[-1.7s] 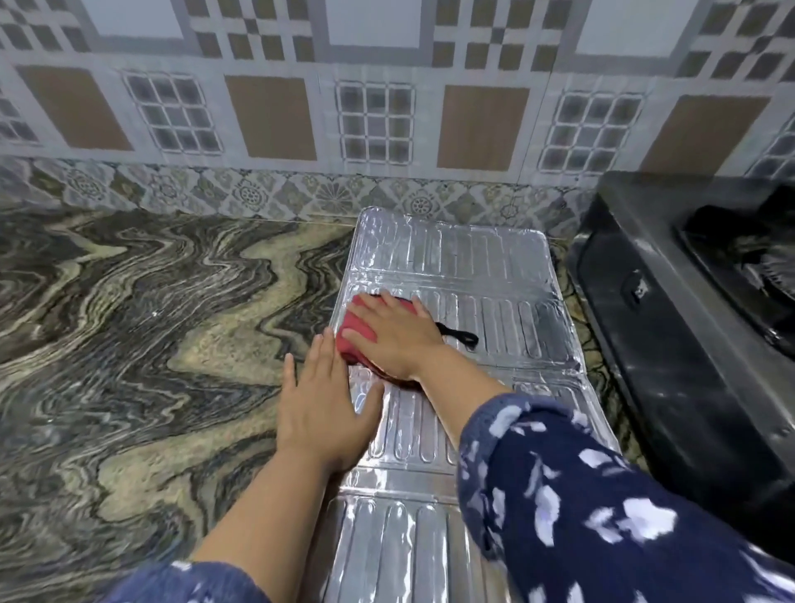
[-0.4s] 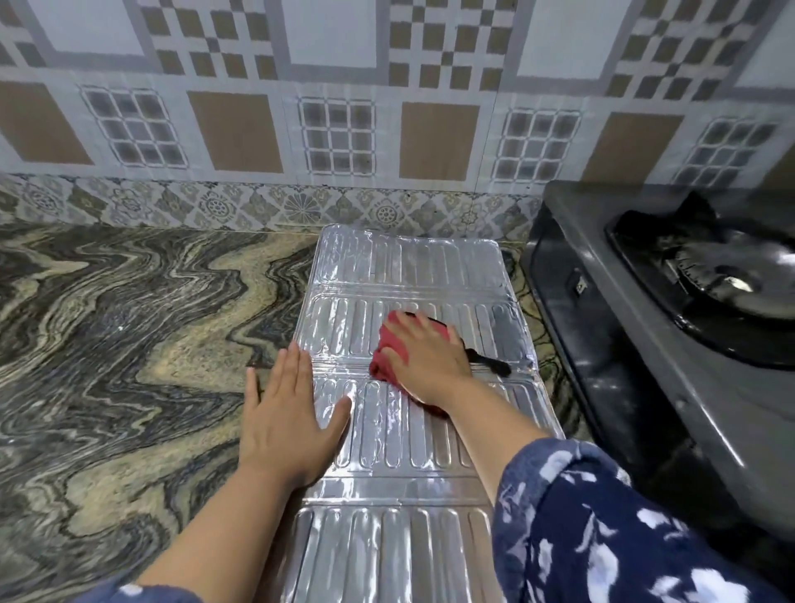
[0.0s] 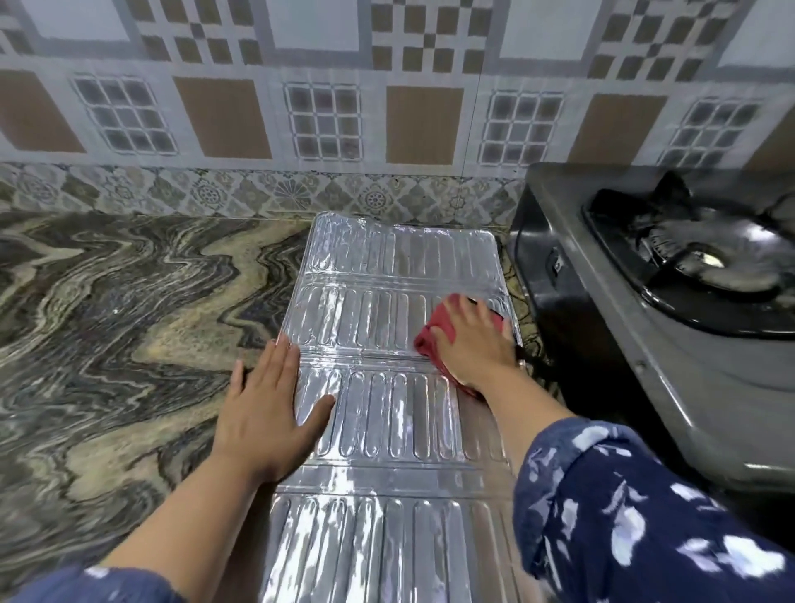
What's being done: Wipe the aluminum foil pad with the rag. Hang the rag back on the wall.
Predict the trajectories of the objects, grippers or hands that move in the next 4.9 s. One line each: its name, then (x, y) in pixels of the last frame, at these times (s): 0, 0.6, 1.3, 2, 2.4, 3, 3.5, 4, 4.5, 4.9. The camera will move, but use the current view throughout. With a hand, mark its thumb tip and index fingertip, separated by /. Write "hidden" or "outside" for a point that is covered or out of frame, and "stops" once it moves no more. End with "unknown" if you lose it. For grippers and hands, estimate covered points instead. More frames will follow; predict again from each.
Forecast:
red rag with black trim: (460, 342) (455, 336) (366, 294) (354, 299) (414, 366) (448, 434) (457, 404) outside outside outside
ribbed aluminum foil pad: (391, 466) (402, 462) (384, 426) (372, 433) (395, 486) (437, 548) stops
left hand: (329, 393)/(294, 337) (374, 358)/(327, 310) (375, 356)/(327, 305) (372, 354)/(325, 304) (378, 357)/(327, 310) (367, 461)/(352, 406) (392, 328)/(375, 273) outside outside outside
right hand: (434, 324)/(448, 293) (434, 325)/(446, 299) (352, 289)/(341, 268) (339, 296)/(334, 271) (388, 352)/(390, 322) (424, 407)/(408, 367) (448, 281)/(404, 271) (446, 4)/outside outside outside

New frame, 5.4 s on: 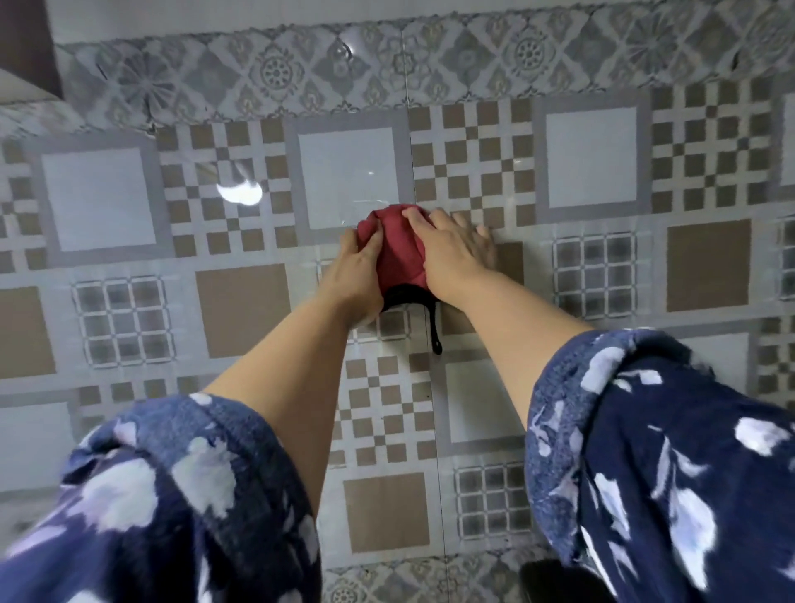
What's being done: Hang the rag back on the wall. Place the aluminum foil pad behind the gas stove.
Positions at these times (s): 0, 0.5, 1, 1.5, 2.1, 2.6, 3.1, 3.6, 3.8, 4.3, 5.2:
red rag with black trim: (397, 257) (400, 284) stops
left hand: (388, 293)/(376, 219) (359, 372)/(359, 316) outside unknown
right hand: (427, 257)/(411, 199) (449, 364)/(419, 322) outside unknown

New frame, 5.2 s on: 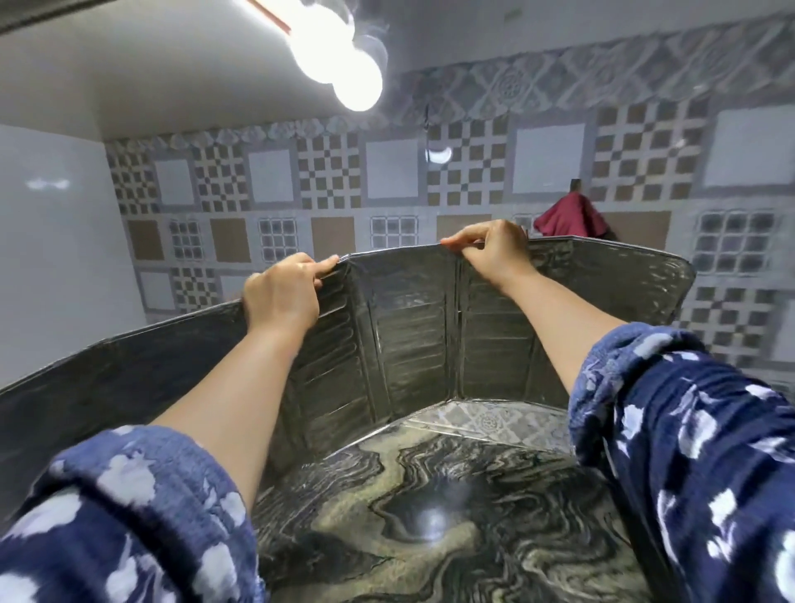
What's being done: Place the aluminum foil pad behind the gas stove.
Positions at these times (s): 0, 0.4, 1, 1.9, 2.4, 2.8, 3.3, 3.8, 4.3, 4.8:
ribbed aluminum foil pad: (373, 342) (489, 309) (627, 343) (680, 377) (684, 380) (695, 382) (686, 385) (712, 381) (722, 384) (724, 381)
left hand: (311, 275)/(331, 250) (448, 251)/(450, 237) (586, 291)/(605, 274) (632, 324)/(662, 310) (633, 329)/(649, 316) (613, 324)/(600, 330) (593, 330)/(581, 334) (619, 334)/(595, 348) (632, 333)/(621, 348) (631, 330)/(633, 342)
right hand: (456, 245)/(444, 239) (567, 214)/(555, 209) (710, 267)/(702, 260) (766, 321)/(754, 317) (667, 320)/(658, 316) (669, 317)/(662, 318) (634, 323)/(627, 320) (657, 319)/(647, 327) (666, 324)/(657, 325) (673, 318)/(660, 317)

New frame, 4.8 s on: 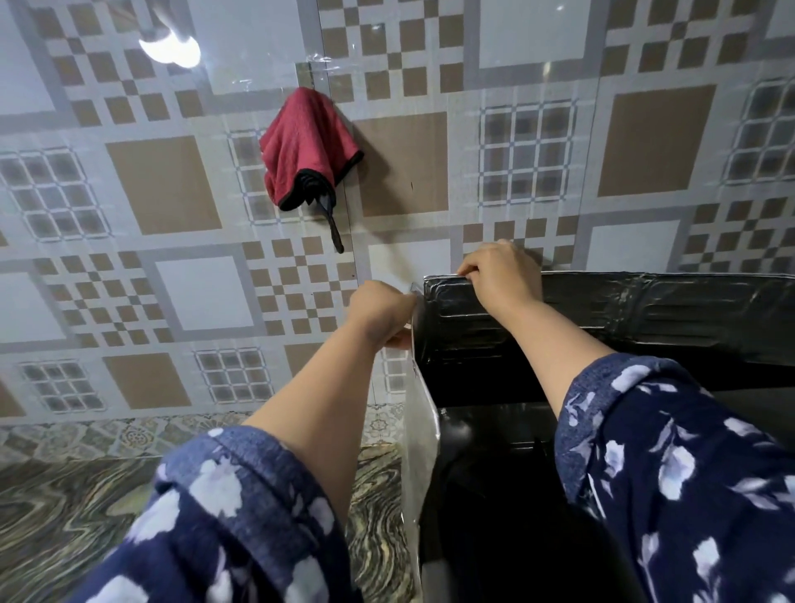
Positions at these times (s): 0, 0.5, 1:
ribbed aluminum foil pad: (522, 348) (528, 348) (537, 351)
left hand: (413, 297)/(413, 316) (415, 296)/(397, 317) (413, 321)/(399, 296)
right hand: (471, 269)/(459, 270) (478, 279)/(462, 269) (475, 305)/(464, 283)

